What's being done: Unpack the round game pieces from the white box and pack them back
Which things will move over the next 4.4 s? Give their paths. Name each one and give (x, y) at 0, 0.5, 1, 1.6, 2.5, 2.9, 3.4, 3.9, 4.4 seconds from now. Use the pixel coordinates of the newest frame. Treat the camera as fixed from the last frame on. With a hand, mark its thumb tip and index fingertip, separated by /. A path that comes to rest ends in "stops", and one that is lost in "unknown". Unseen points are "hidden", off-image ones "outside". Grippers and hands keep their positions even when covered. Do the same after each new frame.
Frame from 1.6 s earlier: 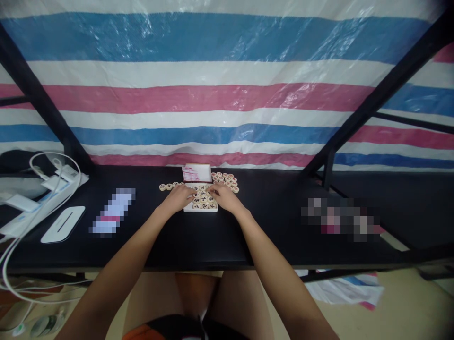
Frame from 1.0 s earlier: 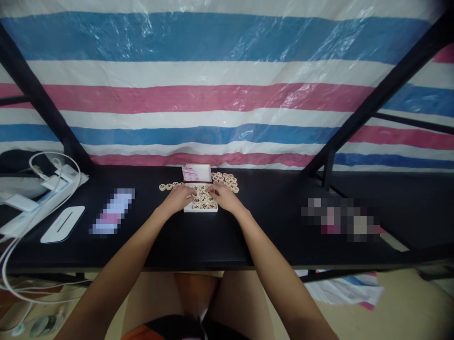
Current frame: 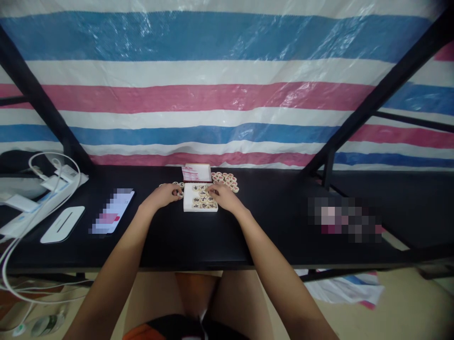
left hand: (180, 197)/(181, 195) (178, 195)/(183, 191) (200, 196)/(201, 193) (198, 198)/(198, 200) (172, 191)/(174, 195) (173, 194)/(176, 193) (174, 187)/(173, 185) stops

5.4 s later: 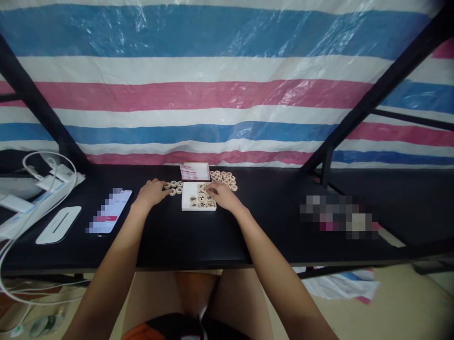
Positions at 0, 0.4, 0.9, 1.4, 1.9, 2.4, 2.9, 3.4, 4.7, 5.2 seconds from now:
round wooden chess piece: hidden hidden hidden hidden (193, 200) (193, 200) (192, 200) (192, 199) (165, 194) (166, 191)
left hand: (171, 190)/(167, 186) (170, 189)/(168, 186) (171, 190)/(169, 185) (171, 190)/(170, 186) (174, 190)/(171, 187) (185, 191)/(187, 187) (196, 201)/(196, 200) (191, 200)/(196, 197) (165, 196)/(161, 196) (166, 193)/(165, 194)

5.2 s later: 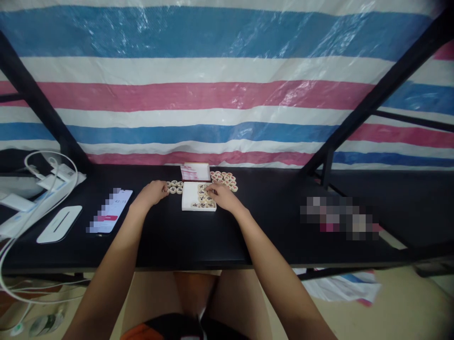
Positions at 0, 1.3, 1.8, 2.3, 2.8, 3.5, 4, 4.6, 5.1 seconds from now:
round wooden chess piece: hidden hidden hidden hidden (198, 202) (189, 192) (160, 192) (156, 190) (157, 189)
left hand: (166, 193)/(166, 194) (177, 195)/(178, 197) (186, 193)/(188, 196) (202, 204)/(203, 202) (201, 204)/(201, 206) (191, 194)/(193, 189) (163, 193)/(161, 193) (159, 191)/(158, 191) (164, 188)/(164, 187)

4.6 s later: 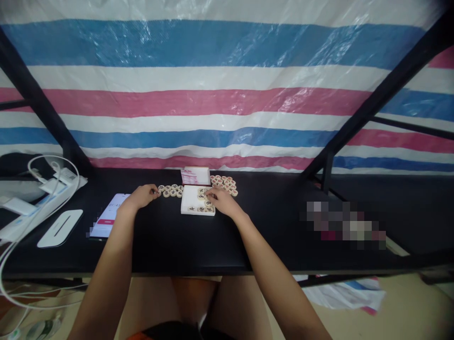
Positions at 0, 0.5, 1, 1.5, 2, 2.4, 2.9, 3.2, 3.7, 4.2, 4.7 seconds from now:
round wooden chess piece: hidden hidden hidden (195, 201) (192, 196) (180, 196) (177, 201) (178, 198) (179, 202) stops
left hand: (160, 195)/(158, 195) (164, 192)/(165, 191) (196, 204)/(199, 198) (198, 204)/(198, 202) (194, 197)/(193, 194) (184, 197)/(182, 197) (177, 207)/(175, 211) (178, 204)/(178, 198) (180, 205)/(184, 204) (179, 208)/(183, 204) (178, 208)/(182, 207)
right hand: (209, 196)/(205, 196) (209, 195)/(204, 196) (204, 201)/(198, 201) (209, 194)/(204, 195) (209, 190)/(206, 186) (210, 194)/(207, 195) stops

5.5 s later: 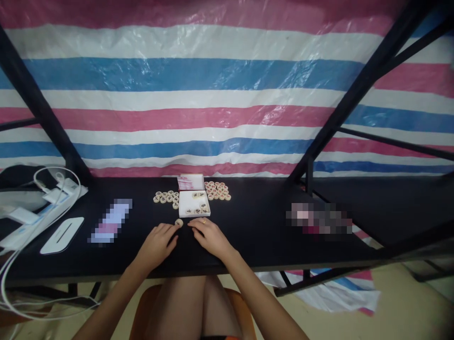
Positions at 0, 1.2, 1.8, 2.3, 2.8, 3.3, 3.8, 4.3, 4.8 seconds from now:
round wooden chess piece: (179, 223) (170, 204) stops
round wooden chess piece: hidden hidden (198, 207) (201, 200) (195, 212) (193, 225) (166, 218) (162, 206) (162, 205)
left hand: (176, 235)/(181, 228) (173, 210)/(178, 206) (195, 228)/(198, 231) (191, 227)/(192, 230) (190, 224)/(191, 221) (193, 231)/(194, 231) (164, 221)/(167, 221) (162, 212)/(165, 207) (193, 230)/(198, 230)
right hand: (195, 228)/(187, 225) (208, 208)/(200, 207) (200, 206)/(199, 204) (202, 203)/(199, 197) (200, 217)/(195, 208) (195, 229)/(193, 226) (205, 211)/(203, 211) (203, 212)/(203, 210) (200, 209)/(199, 205)

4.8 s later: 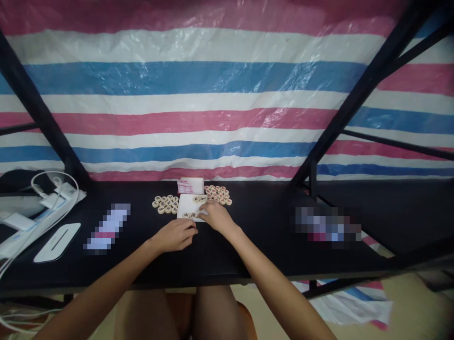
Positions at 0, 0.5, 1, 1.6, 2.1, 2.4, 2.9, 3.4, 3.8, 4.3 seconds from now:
round wooden chess piece: (199, 214) (197, 210) (197, 234) (172, 236) (152, 209) stops
round wooden chess piece: hidden hidden (189, 215) (189, 215) (189, 215) (190, 212) (191, 208) (195, 232) stops
left hand: (192, 236)/(198, 236) (191, 237)/(195, 236) (195, 237)/(195, 229) (168, 242)/(175, 236) (151, 217)/(155, 207) (174, 218)/(180, 210) (185, 232)/(192, 231) (192, 239)/(193, 233) stops
right hand: (200, 214)/(199, 210) (196, 213)/(198, 210) (197, 233)/(201, 234) (200, 231)/(199, 236) (203, 227)/(198, 228) (191, 212)/(190, 209) (190, 214)/(190, 211) (196, 231)/(198, 232) stops

